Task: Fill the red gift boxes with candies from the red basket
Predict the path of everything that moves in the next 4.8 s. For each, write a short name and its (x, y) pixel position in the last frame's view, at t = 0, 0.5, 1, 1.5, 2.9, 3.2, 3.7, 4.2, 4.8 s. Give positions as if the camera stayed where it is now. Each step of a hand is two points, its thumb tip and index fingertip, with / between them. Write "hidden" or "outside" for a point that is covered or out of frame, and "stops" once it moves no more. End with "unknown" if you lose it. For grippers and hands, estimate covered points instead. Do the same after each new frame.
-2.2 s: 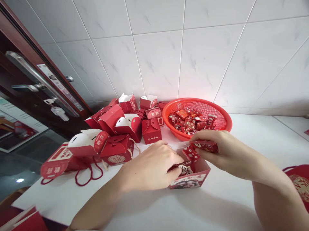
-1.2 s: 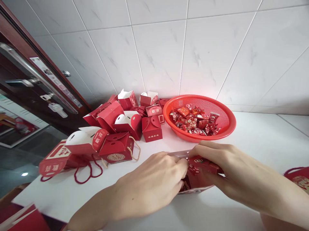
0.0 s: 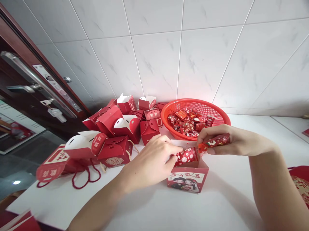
red gift box with cartoon wedding couple: (187, 175) (187, 175) (187, 175) (187, 175) (189, 172) (191, 168) (198, 182) (195, 178) (195, 166)
handful of red wrapped candies: (215, 141) (219, 152) (218, 141) (203, 145) (188, 166) (186, 169) hidden hidden hidden
left hand: (176, 155)/(179, 165) (179, 157)/(172, 174) (179, 161)/(186, 158) (190, 152)/(190, 151) (185, 170)/(193, 149) (191, 181)/(196, 155) (195, 189)/(201, 162) (190, 181)/(198, 157) (185, 167)/(191, 134)
right hand: (206, 154)/(200, 150) (209, 164)/(199, 162) (203, 154)/(196, 151) (193, 151)/(179, 142) (193, 159)/(181, 166) (217, 172)/(202, 163) (207, 190)/(195, 175) (207, 180)/(200, 174) (209, 168)/(202, 163)

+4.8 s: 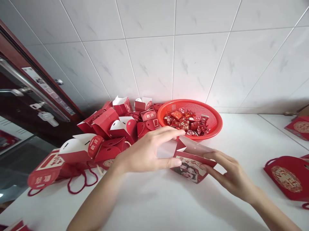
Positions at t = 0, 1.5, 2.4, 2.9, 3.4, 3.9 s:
red gift box with cartoon wedding couple: (189, 162) (191, 171) (192, 175) (193, 163) (196, 162) (213, 153)
left hand: (181, 163)/(185, 133) (181, 147)/(186, 146) (185, 151)/(187, 145) (188, 150)/(183, 155) (190, 150)/(189, 152) (194, 160)/(194, 155)
right hand: (203, 164)/(196, 159) (205, 152)/(201, 149) (206, 151)/(202, 153) (209, 151)/(205, 148) (212, 149)/(209, 150) (223, 143)/(222, 146)

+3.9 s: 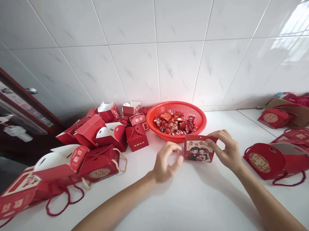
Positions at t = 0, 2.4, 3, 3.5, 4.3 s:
red gift box with cartoon wedding couple: (199, 149) (278, 186) (270, 159) (268, 158) (264, 157)
left hand: (183, 158)/(183, 153) (194, 189)/(200, 194) (194, 190)/(200, 194) (196, 193)/(202, 193) (118, 134)/(109, 139)
right hand: (207, 139)/(207, 141) (300, 182)/(307, 183) (292, 159)/(301, 166) unknown

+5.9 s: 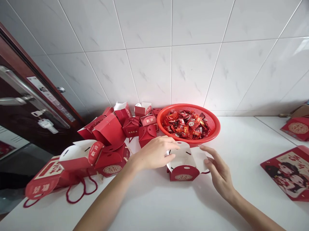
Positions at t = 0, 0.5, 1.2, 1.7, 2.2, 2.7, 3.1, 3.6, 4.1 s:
bunch of red and white wrapped candies: hidden hidden hidden hidden (189, 120) (183, 124) (185, 124) (185, 124) hidden
left hand: (175, 154)/(181, 152) (173, 171)/(182, 147) (182, 158)/(184, 149) (173, 122)/(175, 122) (176, 114)/(177, 115) (177, 123)/(184, 122) (179, 123)/(186, 119) (181, 121)/(181, 119) (179, 123)/(183, 122)
right hand: (206, 157)/(199, 151) (200, 164)/(196, 164) (201, 169)/(197, 162) (196, 126)/(195, 128) (188, 116)/(187, 121) (184, 123)/(184, 123) (183, 126)/(186, 125) (183, 123)/(185, 127) (185, 124)/(185, 128)

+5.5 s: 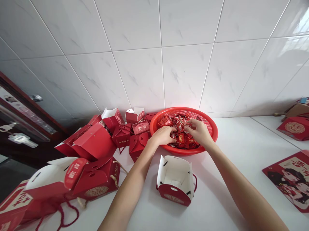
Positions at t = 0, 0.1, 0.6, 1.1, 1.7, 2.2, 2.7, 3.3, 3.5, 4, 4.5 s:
bunch of red and white wrapped candies: (187, 125) (187, 125) (188, 125) (192, 123) (192, 123) (194, 121) (194, 121) (190, 123) (192, 124) (193, 121) (187, 121)
left hand: (175, 140)/(178, 132) (176, 141)/(178, 133) (171, 129)/(178, 127) (171, 126)/(174, 125) (173, 137)/(179, 132) (175, 124)/(178, 126) (176, 123)/(178, 117) (176, 122)/(177, 118) (174, 118)/(175, 118) (175, 118)/(175, 119) (183, 123)/(182, 121)
right hand: (184, 127)/(185, 125) (184, 127)/(185, 126) (184, 125)/(186, 125) (186, 122)/(189, 122) (186, 122)/(189, 122) (187, 121)/(190, 121) (190, 118)/(193, 119) (188, 118)/(192, 120) (189, 118)/(192, 120) (188, 119)/(190, 120) (186, 121)/(187, 122)

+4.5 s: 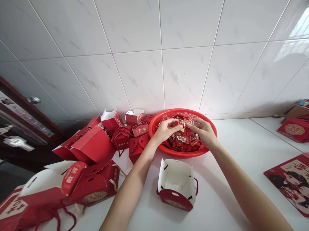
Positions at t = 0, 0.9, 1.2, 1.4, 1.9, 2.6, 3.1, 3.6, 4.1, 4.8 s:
bunch of red and white wrapped candies: (188, 124) (196, 120) (196, 121) (196, 120) (194, 122) (193, 123) (188, 125) (188, 125) (196, 123) (197, 121)
left hand: (183, 126)/(183, 123) (171, 130)/(171, 130) (173, 137)/(174, 128) (174, 136)/(174, 132) (175, 138)/(177, 140) (180, 126)/(179, 129) (182, 128)/(183, 124) (182, 128)/(184, 123) (182, 144)/(183, 137) (186, 152)/(190, 136)
right hand: (187, 124)/(188, 125) (192, 118)/(193, 118) (196, 119)/(198, 115) (196, 119)/(198, 113) (193, 120)/(194, 119) (191, 119)/(190, 116) (186, 121)/(185, 128) (186, 124)/(187, 127) (191, 119)/(194, 123) (196, 117)/(198, 122)

